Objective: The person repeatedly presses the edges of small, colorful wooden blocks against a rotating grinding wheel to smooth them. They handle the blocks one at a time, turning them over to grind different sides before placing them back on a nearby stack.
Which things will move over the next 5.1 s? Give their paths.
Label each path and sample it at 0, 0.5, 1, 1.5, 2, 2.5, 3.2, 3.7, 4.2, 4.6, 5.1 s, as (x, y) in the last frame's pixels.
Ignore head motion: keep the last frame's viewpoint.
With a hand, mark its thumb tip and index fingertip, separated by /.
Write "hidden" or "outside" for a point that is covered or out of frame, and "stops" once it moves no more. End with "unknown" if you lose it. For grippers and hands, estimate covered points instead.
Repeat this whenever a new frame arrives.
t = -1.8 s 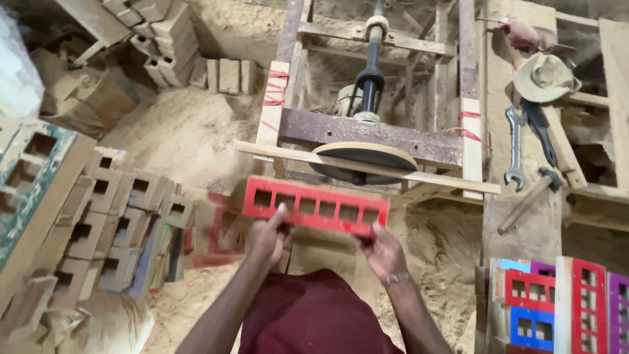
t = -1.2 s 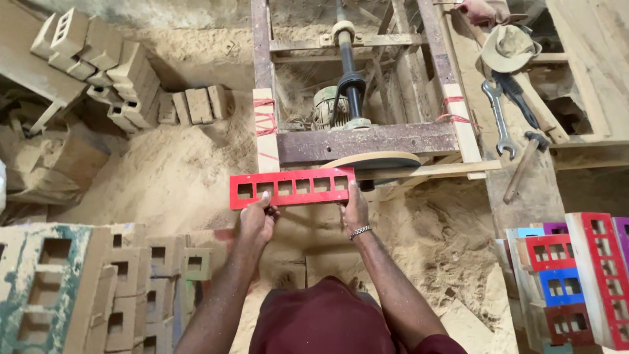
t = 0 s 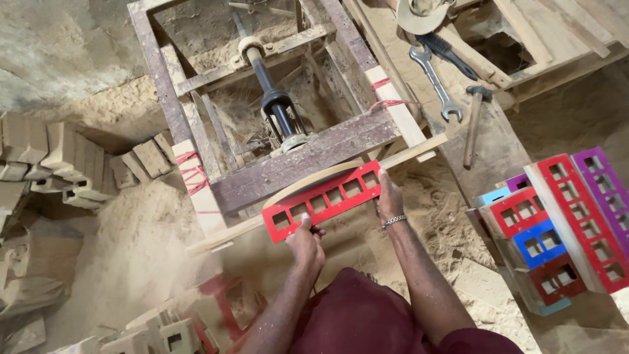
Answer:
long red-faced wooden block with square windows: (323, 201) (359, 180) (363, 234) (278, 225) (283, 215) (333, 196) (382, 194) (361, 266) (323, 258) (317, 249) (340, 244)
left hand: (304, 215)/(307, 220) (340, 192)/(343, 200) (329, 262)/(326, 251) (257, 239)/(260, 240) (266, 230)/(269, 230) (316, 209)/(322, 216) (350, 213)/(354, 215) (348, 282)/(342, 256) (301, 229)/(312, 235) (293, 223)/(303, 229) (318, 216)/(327, 223)
right hand: (384, 172)/(372, 176) (419, 151)/(408, 166) (441, 222)/(415, 219) (335, 201)/(329, 217) (340, 185)/(331, 192) (391, 165)/(383, 180) (442, 177)/(434, 178) (365, 281)/(369, 252) (320, 218)/(312, 229) (311, 208)/(313, 222) (337, 203)/(336, 211)

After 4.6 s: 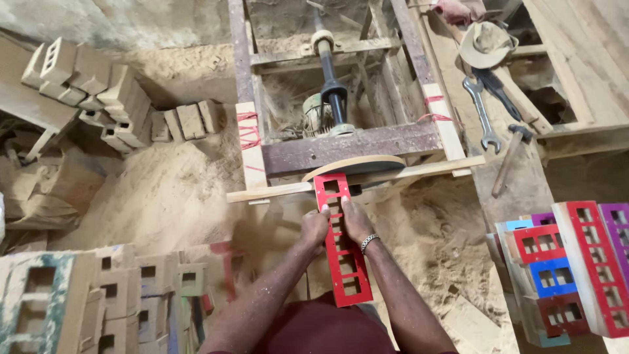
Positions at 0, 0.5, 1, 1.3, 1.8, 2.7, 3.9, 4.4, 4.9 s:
long red-faced wooden block with square windows: (342, 239) (365, 239) (393, 235) (407, 233) (405, 254) (355, 243) (420, 246) (331, 244) (290, 197)
left hand: (327, 208)/(334, 216) (351, 207)/(357, 217) (378, 204)/(381, 213) (393, 199)/(393, 209) (399, 265)/(393, 242) (340, 211)/(346, 217) (407, 222)/(398, 211) (289, 251)/(290, 241) (262, 208)/(261, 202)
right hand: (346, 199)/(341, 214) (371, 201)/(365, 210) (399, 194)/(388, 204) (413, 189)/(402, 203) (420, 253)/(411, 242) (361, 200)/(355, 213) (423, 210)/(416, 217) (404, 248)/(402, 230) (349, 185)/(340, 202)

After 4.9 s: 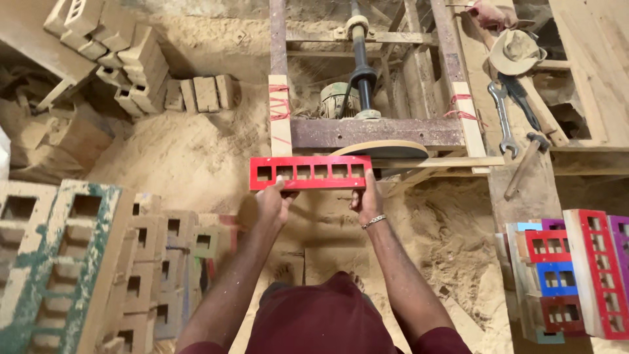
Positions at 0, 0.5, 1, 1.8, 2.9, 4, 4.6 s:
long red-faced wooden block with square windows: (311, 172) (317, 172) (354, 177) (411, 175) (336, 179) (386, 176) (430, 167)
left hand: (282, 179)/(281, 174) (288, 178)/(284, 172) (326, 181)/(321, 179) (385, 179)/(361, 195) (304, 185)/(301, 181) (361, 183)/(358, 181) (392, 178)/(389, 175)
right hand: (370, 169)/(358, 185) (378, 168)/(365, 183) (417, 173)/(403, 186) (476, 170)/(459, 182) (396, 177)/(384, 191) (451, 172)/(438, 175) (498, 162)/(477, 174)

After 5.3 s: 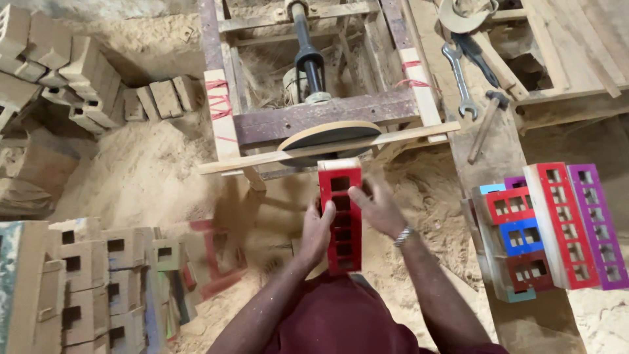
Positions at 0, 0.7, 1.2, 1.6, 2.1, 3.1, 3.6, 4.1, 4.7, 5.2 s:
long red-faced wooden block with square windows: (341, 216) (322, 205) (354, 198) (374, 195) (394, 203) (334, 215) (313, 188) (285, 152) (296, 151) (324, 144)
left hand: (332, 203)/(334, 194) (308, 173)/(314, 180) (341, 169)/(343, 177) (360, 167)/(363, 177) (386, 187)/(383, 180) (308, 229)/(312, 217) (277, 202)/(289, 196) (266, 156)/(272, 163) (276, 155)/(283, 162) (304, 151)/(312, 160)
right hand: (351, 192)/(353, 187) (327, 167)/(321, 185) (360, 162)/(349, 177) (380, 161)/(369, 174) (404, 179)/(396, 180) (342, 252)/(352, 231) (386, 184)/(369, 177) (345, 140)/(333, 148) (357, 140)/(345, 148) (385, 137)/(374, 144)

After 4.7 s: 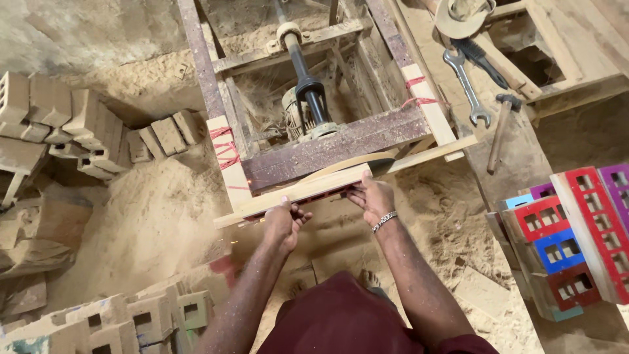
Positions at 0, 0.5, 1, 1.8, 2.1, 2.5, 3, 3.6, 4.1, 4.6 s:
long red-faced wooden block with square windows: (305, 193) (334, 181) (371, 170) (453, 167) (563, 255) outside (555, 247) (567, 244) stops
long green-faced wooden block with square windows: (39, 345) (39, 345) (39, 345) (39, 345) (39, 345) (39, 345) (39, 345) (39, 345) (72, 338) (271, 252)
left hand: (284, 196)/(292, 203) (312, 188)/(321, 197) (348, 176)/(357, 188) (411, 186)/(417, 190) (463, 252)/(472, 251) (509, 293)/(501, 314) (312, 289)/(306, 289) outside outside (275, 303)/(281, 296)
right hand: (365, 171)/(354, 179) (394, 165)/(383, 171) (428, 154)/(413, 164) (511, 153)/(483, 144) outside/(616, 226) (620, 298)/outside (485, 208)/(497, 192) (366, 256)/(369, 241) (346, 276)/(343, 259) outside/(352, 303)

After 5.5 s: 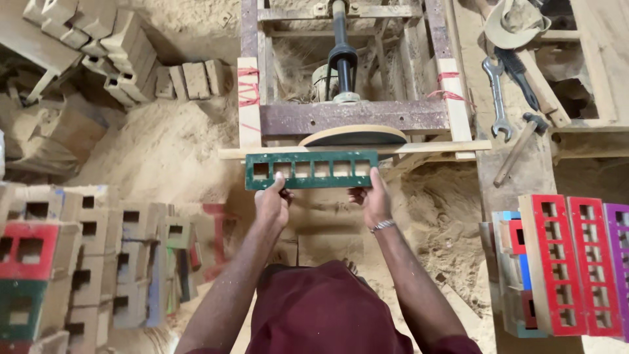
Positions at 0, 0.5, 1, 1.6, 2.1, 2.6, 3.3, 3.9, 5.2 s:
long green-faced wooden block with square windows: (312, 169) (283, 159) (334, 160) (390, 154) (421, 151) (371, 221) (354, 224) (382, 237) (349, 202)
left hand: (280, 175)/(282, 178) (256, 168)/(258, 170) (307, 170)/(308, 172) (363, 164)/(363, 168) (394, 160)/(392, 166) (326, 228)/(321, 204) (304, 233)/(302, 209) (365, 257)/(358, 222) (337, 174)/(342, 177)
right hand: (376, 170)/(360, 176) (346, 153)/(334, 168) (399, 153)/(385, 164) (457, 146)/(440, 157) (488, 146)/(469, 159) (455, 249)/(434, 212) (429, 258)/(418, 218) (379, 258)/(392, 221) (357, 171)/(349, 175)

